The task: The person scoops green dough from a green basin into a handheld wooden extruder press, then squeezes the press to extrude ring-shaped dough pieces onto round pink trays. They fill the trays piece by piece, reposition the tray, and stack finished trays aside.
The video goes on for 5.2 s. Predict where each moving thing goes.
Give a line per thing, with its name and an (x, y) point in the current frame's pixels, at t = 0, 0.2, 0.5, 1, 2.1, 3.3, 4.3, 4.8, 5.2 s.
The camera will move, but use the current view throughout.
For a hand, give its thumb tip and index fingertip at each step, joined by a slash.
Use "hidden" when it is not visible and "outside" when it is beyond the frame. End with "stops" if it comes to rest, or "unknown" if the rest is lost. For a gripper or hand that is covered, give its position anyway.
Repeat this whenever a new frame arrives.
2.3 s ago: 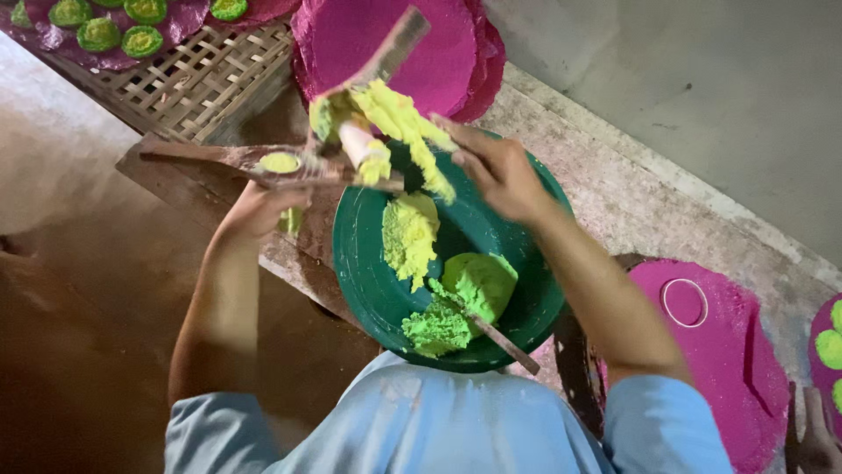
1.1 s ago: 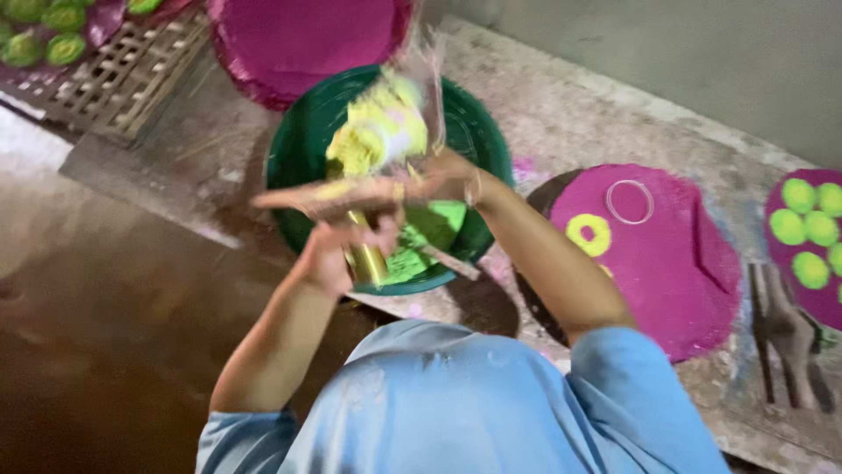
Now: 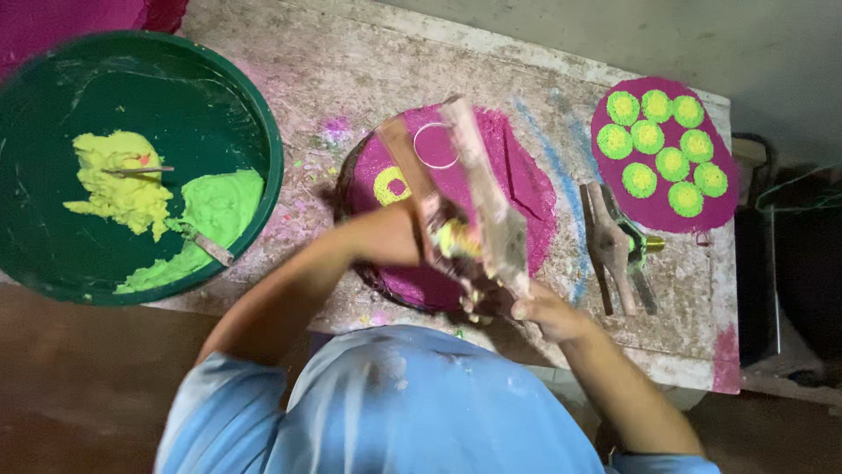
wooden extruder press with brass cylinder: (467, 240) (556, 238) (581, 250) (555, 228) (407, 187) (423, 188) (573, 196) (547, 198) (419, 214)
thin white guide ring: (437, 145) (437, 145) (437, 145) (393, 204) (382, 218) hidden (374, 140) (366, 153) (366, 153)
left hand: (443, 255)/(450, 243) (401, 128)/(396, 120) (364, 179)/(373, 161) (374, 254)/(380, 224) (294, 117)/(313, 120) (329, 121)/(357, 119) (394, 173)/(380, 113) (363, 232)/(382, 215) (312, 132)/(380, 114)
right hand: (513, 308)/(483, 260) (540, 316)/(540, 263) (538, 322)/(549, 280) (525, 300)/(536, 271) (453, 205)/(461, 237) (471, 208)/(485, 239) (603, 243)/(550, 223) (577, 244)/(527, 231) (473, 226)/(457, 255)

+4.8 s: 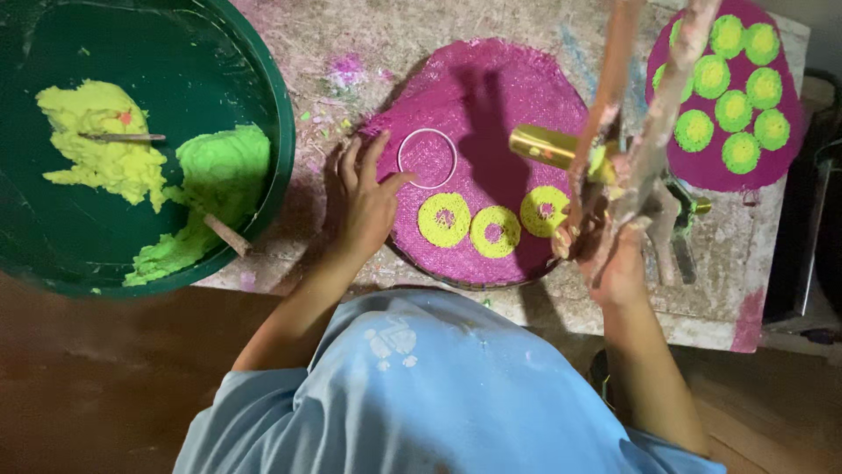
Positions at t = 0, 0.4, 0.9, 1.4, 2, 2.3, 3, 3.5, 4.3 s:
wooden extruder press with brass cylinder: (612, 165) (465, 187) (566, 109) (562, 134) (535, 156) (494, 159) (486, 143) (488, 154) (638, 183)
round tray with pink mesh liner: (476, 163) (485, 166) (502, 164) (492, 171) (501, 160) stops
thin white guide ring: (426, 158) (426, 158) (426, 158) (426, 158) (426, 158) (426, 158) (426, 158) (426, 158) (465, 160)
left hand: (391, 196)/(413, 177) (340, 91)/(421, 62) (438, 169)/(399, 132) (409, 170)/(365, 129) (438, 172)/(435, 116) (362, 56)/(410, 79) (372, 44)/(401, 71) (377, 66)/(406, 87) (454, 196)/(467, 120)
right hand: (645, 224)/(579, 199) (524, 199)/(498, 226) (620, 139)/(572, 154) (609, 169)/(568, 172) (591, 195)/(539, 202) (543, 178)/(538, 226) (518, 163)/(523, 170) (523, 173)/(538, 190) (646, 239)/(599, 233)

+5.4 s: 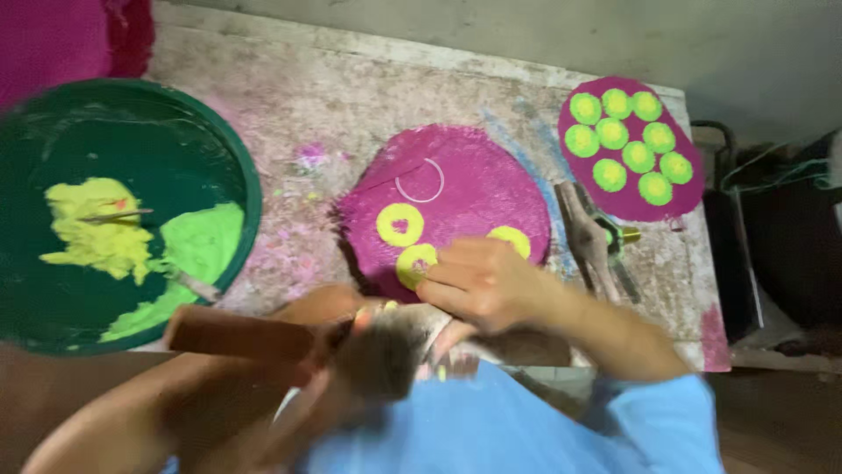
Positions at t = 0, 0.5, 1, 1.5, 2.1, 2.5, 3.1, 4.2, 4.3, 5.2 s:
wooden extruder press with brass cylinder: (375, 349) (175, 398) outside outside outside (1, 201) outside outside outside outside
thin dough spatula: (116, 215) (116, 215) hidden hidden (126, 239) (17, 194) outside outside (1, 229) (83, 216)
left hand: (383, 364)/(388, 335) (121, 401)/(125, 369) outside/(0, 251) outside outside (26, 233)/outside (14, 241)/outside outside outside outside
right hand: (436, 356)/(430, 296) (241, 386)/(268, 362) outside (108, 204)/(101, 192) (147, 241)/(163, 235) (59, 194)/(90, 189) (9, 220)/outside (18, 241)/outside (50, 227)/(4, 202) (73, 213)/(83, 199)

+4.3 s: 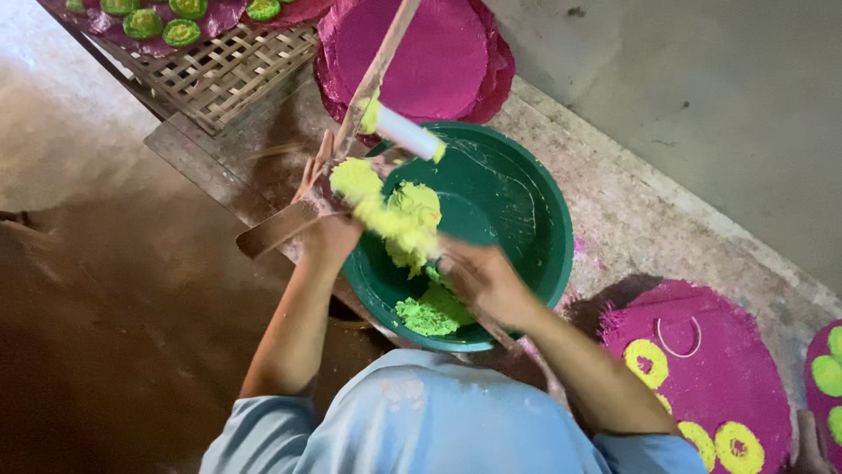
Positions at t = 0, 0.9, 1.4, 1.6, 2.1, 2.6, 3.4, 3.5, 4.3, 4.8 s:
wooden extruder press with brass cylinder: (353, 161) (388, 209) (627, 403) outside outside outside outside outside (749, 451) (700, 392)
round tray with pink mesh liner: (695, 379) (695, 379) (695, 379) (695, 379) (695, 379) (654, 389) (670, 400) (667, 398) (677, 405) (677, 405)
thin white guide ring: (679, 334) (679, 334) (679, 334) (679, 334) (679, 334) (679, 334) (651, 389) (644, 389) (660, 403) (660, 403)
thin dough spatula: (424, 248) (448, 253) (461, 256) stops
left hand: (380, 184)/(367, 151) (402, 252)/(405, 230) (585, 414)/(581, 381) outside/(631, 455) outside/(746, 470) (660, 326)/(651, 294) (612, 399)/(631, 391) (608, 405)/(627, 398) (712, 349)/(742, 335) (626, 293)/(648, 292)
right hand: (442, 257)/(426, 224) (430, 238)/(431, 225) (783, 427)/(788, 325) outside outside outside outside outside outside (746, 435)/outside

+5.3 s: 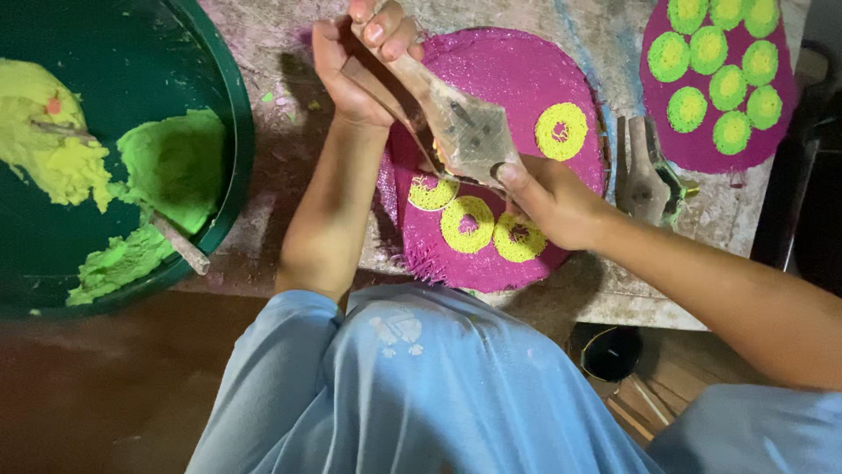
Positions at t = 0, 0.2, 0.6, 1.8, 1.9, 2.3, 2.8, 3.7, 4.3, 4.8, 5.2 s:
wooden extruder press with brass cylinder: (458, 132) (443, 149) (474, 129) (671, 222) (686, 227) (672, 218) (651, 226) (643, 231) (536, 167) (469, 136) (471, 146)
round tray with pink mesh liner: (493, 158) (493, 158) (493, 158) (493, 158) (493, 158) (488, 169) (520, 161) (495, 136) stops
thin white guide ring: (432, 184) (432, 184) (432, 184) (460, 130) (461, 117) (444, 172) stops
left hand: (321, 14)/(355, 17) (313, 31)/(341, 40) (358, 14)/(382, 11) (447, 167)/(433, 58) (444, 124)/(411, 22) (411, 180)/(380, 110) (430, 211)/(441, 189) (407, 187)/(390, 122) (423, 97)/(447, 41) (325, 19)/(368, 49) (340, 46)/(373, 70)
right hand: (508, 166)/(503, 191) (496, 173)/(499, 218) (520, 159)/(523, 191) (676, 271)/(610, 242) (688, 282)/(628, 236) (676, 269)/(614, 244) (657, 266)/(590, 232) (630, 279)/(588, 252) (577, 213)/(533, 221) (519, 157)/(526, 197) (510, 165)/(513, 184)

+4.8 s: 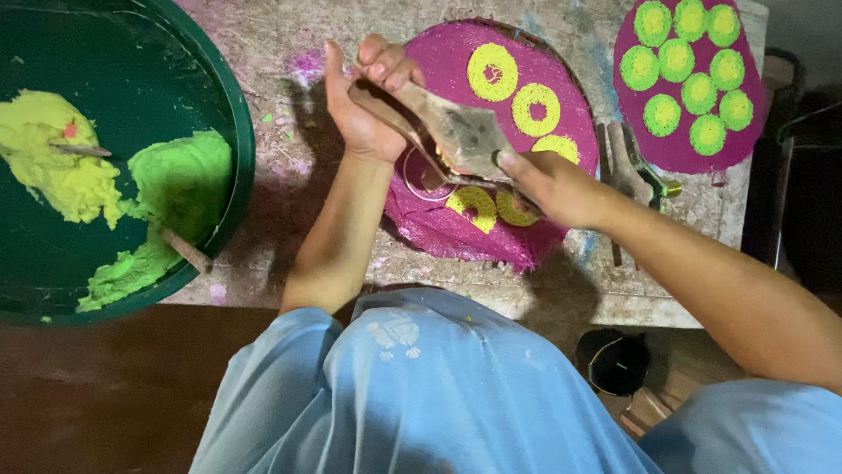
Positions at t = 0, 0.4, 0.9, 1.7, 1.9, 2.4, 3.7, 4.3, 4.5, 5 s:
wooden extruder press with brass cylinder: (458, 138) (460, 148) (437, 132) (481, 118) (539, 113) (675, 231) outside outside outside outside
thin white guide ring: (430, 172) (430, 172) (430, 172) (430, 172) (437, 174) (498, 161) hidden (446, 140) stops
thin dough spatula: (82, 149) (82, 149) (82, 149) (82, 149) (82, 149) (82, 149) (82, 149) outside outside outside
left hand: (324, 39)/(362, 63) (337, 63)/(368, 83) (309, 38)/(342, 64) (399, 100)/(409, 104) (420, 182)/(415, 106) (465, 189)/(488, 101) outside outside outside outside
right hand: (505, 156)/(515, 196) (497, 163)/(502, 184) (472, 150)/(467, 155) (515, 146)/(524, 158) (567, 149)/(541, 153) (671, 286)/(627, 274) (202, 305)/(186, 258) (45, 139)/(30, 118) (29, 104)/(42, 98) (85, 186)/(84, 172)

